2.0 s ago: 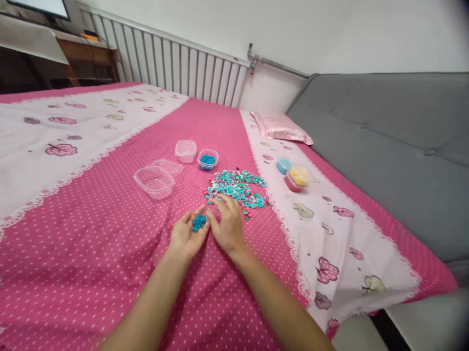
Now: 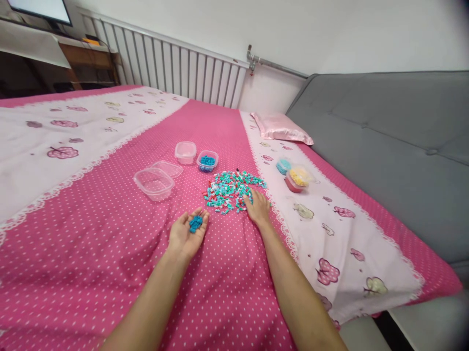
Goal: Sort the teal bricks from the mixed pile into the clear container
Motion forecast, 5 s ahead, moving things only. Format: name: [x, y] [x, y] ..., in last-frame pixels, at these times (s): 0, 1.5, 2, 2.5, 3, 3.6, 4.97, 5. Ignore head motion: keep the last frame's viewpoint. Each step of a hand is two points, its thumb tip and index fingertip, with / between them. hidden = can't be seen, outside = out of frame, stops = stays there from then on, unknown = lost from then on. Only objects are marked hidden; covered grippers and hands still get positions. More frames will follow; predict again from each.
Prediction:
right hand: [245, 196]/[250, 189] [241, 194]/[245, 186] [252, 198]/[250, 187] [244, 197]/[236, 194] [252, 197]/[245, 194] stops

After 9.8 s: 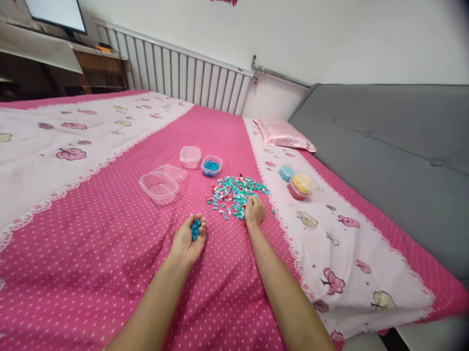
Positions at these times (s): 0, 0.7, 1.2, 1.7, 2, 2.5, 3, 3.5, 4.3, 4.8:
handful of teal-blue bricks: [196, 230] [196, 230] [195, 230] [195, 227] [194, 214] [206, 169] hidden hidden hidden hidden
right hand: [252, 198]/[246, 196] [252, 199]/[246, 197] [252, 199]/[246, 197] [253, 199]/[246, 196] [253, 199]/[246, 197] [254, 199]/[246, 196] [253, 197]/[245, 195] [257, 188]/[253, 186] [239, 171]/[230, 175] [258, 173]/[256, 177]

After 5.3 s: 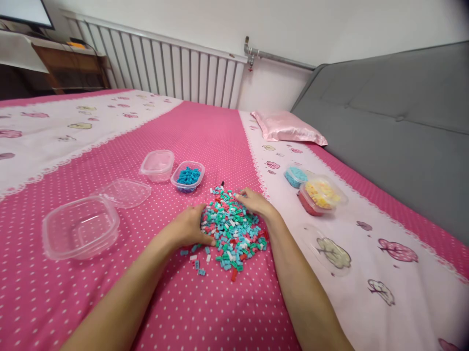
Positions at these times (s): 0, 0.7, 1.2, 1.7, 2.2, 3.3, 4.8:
pile of mixed colored bricks: [232, 229] [224, 232] [225, 232] [225, 236] [226, 235] [227, 233] [227, 239]
left hand: [213, 243]/[210, 209] [221, 213]/[218, 192] [212, 208]/[206, 195] [203, 268]/[203, 226] [213, 243]/[207, 217] [209, 212]/[198, 199] [216, 208]/[212, 196]
right hand: [235, 196]/[238, 201] [226, 191]/[216, 190] [232, 184]/[229, 179] [215, 198]/[208, 196] [220, 190]/[208, 199] [228, 182]/[222, 182] [229, 180]/[231, 190]

